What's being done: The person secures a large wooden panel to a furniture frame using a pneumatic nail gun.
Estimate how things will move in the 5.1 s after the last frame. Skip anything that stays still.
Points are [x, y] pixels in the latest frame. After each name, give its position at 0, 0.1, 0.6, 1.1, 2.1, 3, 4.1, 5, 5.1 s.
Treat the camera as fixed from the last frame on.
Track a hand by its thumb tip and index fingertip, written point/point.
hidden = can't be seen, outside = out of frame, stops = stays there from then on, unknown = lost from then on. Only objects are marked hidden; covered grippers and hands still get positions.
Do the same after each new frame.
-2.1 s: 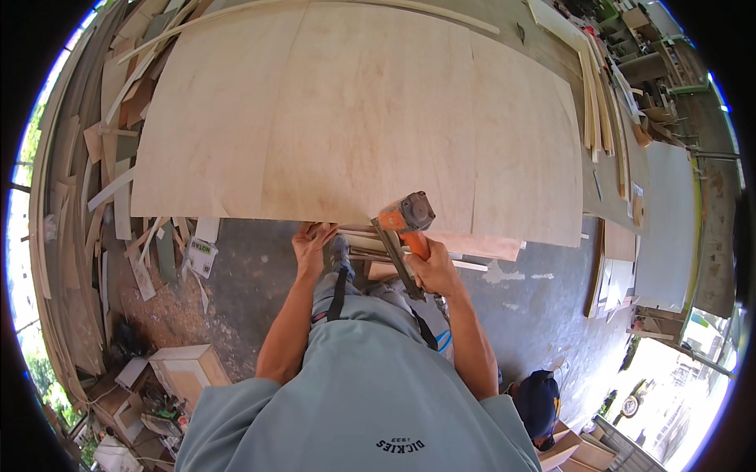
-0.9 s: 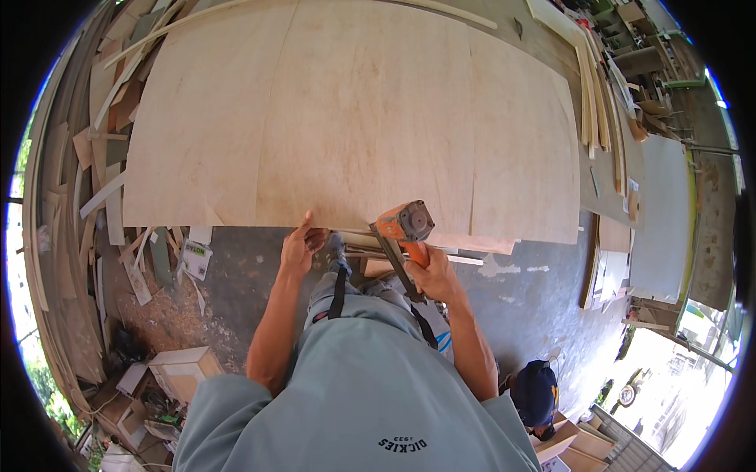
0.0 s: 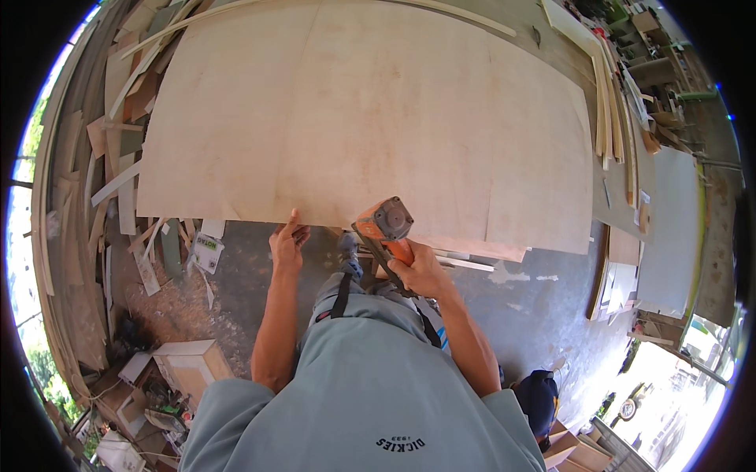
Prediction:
orange pneumatic nail gun: [387, 229] [372, 225] [364, 222] [360, 222] [422, 259] [451, 391] [552, 298] [555, 233] [553, 231]
large plywood panel: [366, 120] [366, 120] [366, 120] [366, 120] [366, 120] [366, 120] [366, 120] [450, 126] [447, 124]
left hand: [295, 211]/[299, 217] [294, 210]/[298, 217] [294, 210]/[297, 218] [294, 210]/[297, 219] [289, 213]/[299, 219] [443, 210]/[439, 205] [418, 215]/[418, 207] [385, 210]/[383, 202] [383, 210]/[380, 202]
right hand: [394, 264]/[393, 253] [380, 259]/[380, 248] [372, 255]/[374, 246] [370, 254]/[374, 244] [416, 290]/[422, 278] [438, 397]/[440, 393] [544, 303]/[540, 308] [554, 240]/[545, 251] [553, 238]/[540, 247]

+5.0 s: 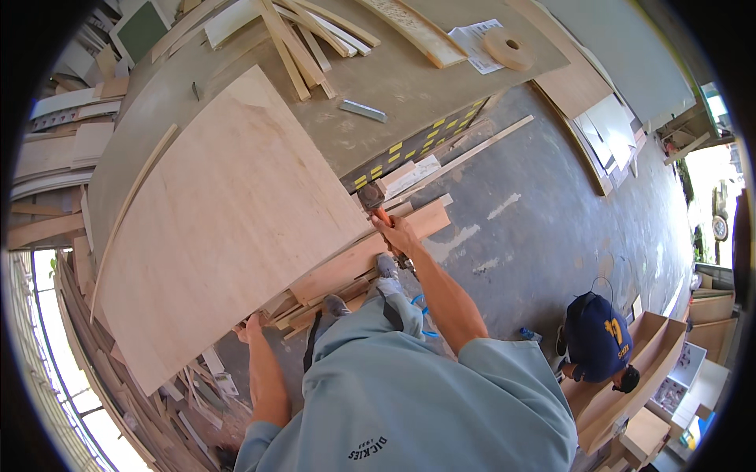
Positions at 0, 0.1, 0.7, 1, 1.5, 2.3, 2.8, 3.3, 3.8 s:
orange pneumatic nail gun: [376, 206] [369, 207] [374, 218] [398, 228] [401, 229] [402, 225] stops
large plywood panel: [224, 219] [223, 220] [223, 233] [226, 227] [225, 234] [215, 238] [213, 240] [213, 245] [211, 248]
left hand: [228, 321]/[229, 313] [227, 321]/[228, 314] [234, 329]/[235, 327] [245, 317]/[245, 309] [251, 315]/[248, 308] [249, 316]/[246, 307] [252, 314]/[248, 305] [263, 306]/[258, 295] [259, 294]/[266, 292]
right hand: [374, 218]/[384, 233] [368, 219]/[376, 233] [372, 218]/[376, 233] [388, 208]/[389, 221] [390, 202]/[390, 218] [391, 195]/[394, 216] stops

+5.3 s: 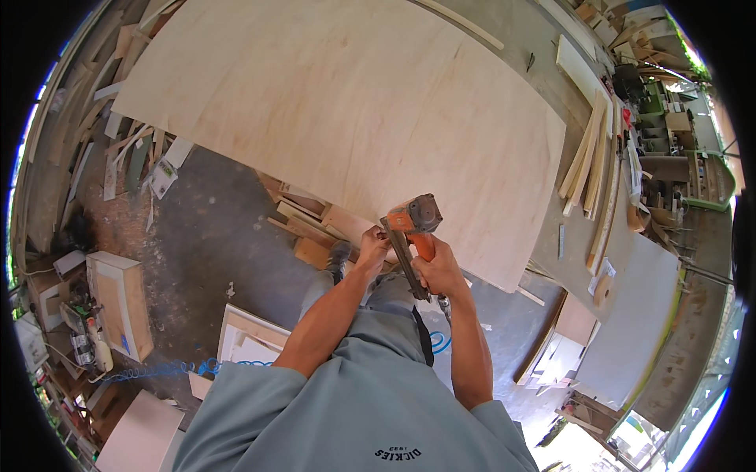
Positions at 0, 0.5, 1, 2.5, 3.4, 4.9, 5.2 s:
orange pneumatic nail gun: [411, 229] [409, 231] [409, 230] [475, 331] [462, 350] [519, 298] [519, 297]
left hand: [397, 234]/[392, 231] [399, 239]/[397, 233] [398, 240]/[397, 232] [444, 296]/[445, 288] [473, 269]/[479, 267] [469, 273]/[481, 275] [463, 266]/[477, 273]
right hand: [417, 259]/[410, 241] [416, 259]/[410, 243] [414, 259]/[408, 241] [458, 346]/[466, 334] [450, 360]/[452, 357] [507, 320]/[504, 311] [507, 319]/[503, 310]

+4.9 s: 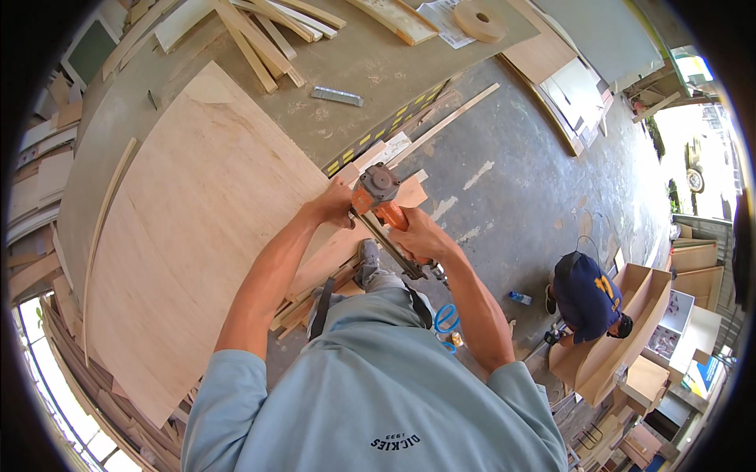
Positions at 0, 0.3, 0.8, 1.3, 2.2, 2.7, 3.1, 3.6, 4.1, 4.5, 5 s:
orange pneumatic nail gun: [379, 198] [378, 198] [379, 199] [378, 200] [377, 202] [418, 233] [399, 241] [370, 263] [315, 300] stops
left hand: [349, 224]/[359, 209] [342, 226]/[362, 206] [343, 226]/[360, 208] [347, 222]/[358, 207] [340, 226]/[358, 206] [311, 260]/[303, 231] [277, 297]/[261, 276] [264, 298]/[285, 287] [259, 274]/[278, 272] stops
right hand: [395, 233]/[389, 225] [394, 232]/[387, 225] [393, 232]/[386, 223] [393, 235]/[387, 227] [391, 235]/[385, 225] [425, 265]/[421, 253] [407, 273]/[403, 263] [385, 292]/[391, 283] [341, 297]/[321, 283] stops

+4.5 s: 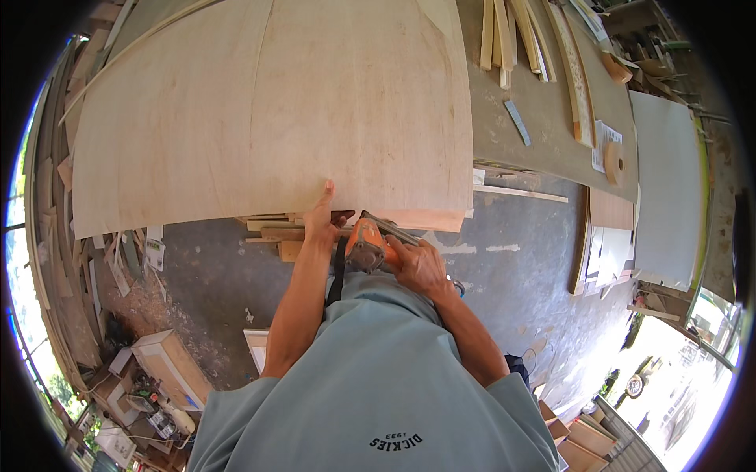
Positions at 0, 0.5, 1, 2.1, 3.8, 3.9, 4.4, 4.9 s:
orange pneumatic nail gun: [370, 244] [366, 244] [401, 225] [396, 212] [526, 303] [525, 309] [537, 325] [513, 333]
left hand: [331, 181]/[337, 192] [332, 180]/[337, 190] [334, 181]/[336, 191] [336, 181]/[339, 196] [472, 300]/[498, 266] [473, 301]/[500, 273] [426, 257]/[421, 249] [487, 112]/[492, 111]
right hand: [393, 262]/[390, 239] [391, 261]/[389, 237] [411, 256]/[412, 243] [409, 239]/[407, 224] [511, 306]/[519, 295] [512, 310]/[519, 299] [526, 324]/[534, 317] [500, 336]/[507, 327]

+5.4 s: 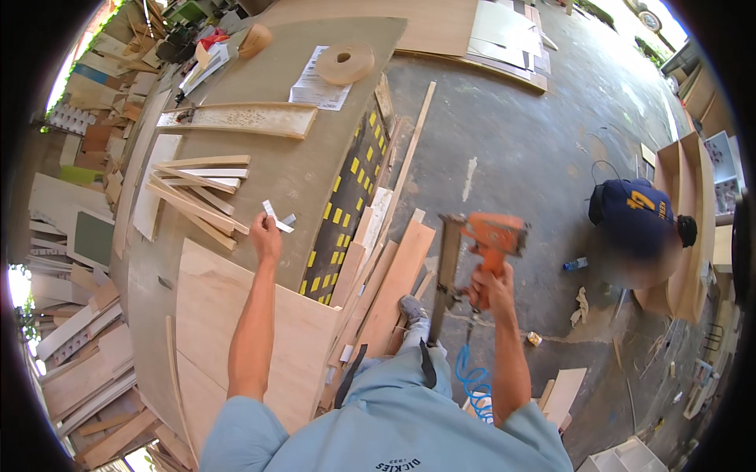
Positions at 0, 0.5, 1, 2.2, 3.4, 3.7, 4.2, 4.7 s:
orange pneumatic nail gun: [484, 244] [413, 237] [385, 250] [399, 247] [442, 237] [428, 241] [413, 255] [423, 262]
silver strip of nails: [270, 212] [359, 259] [344, 271] [353, 299] [361, 334] [370, 273] [382, 288] hidden
left hand: [273, 217]/[273, 215] [361, 264]/[360, 254] [351, 268]/[340, 256] [358, 310]/[356, 296] [374, 326]/[379, 325] [383, 276]/[384, 276] [392, 291]/[390, 295] [409, 352]/[408, 350]
right hand: [477, 272]/[473, 253] [413, 270]/[406, 253] [386, 283]/[379, 268] [404, 268]/[402, 267] [441, 255]/[431, 241] [431, 261]/[419, 249] [418, 279]/[406, 270] [428, 280]/[416, 272]

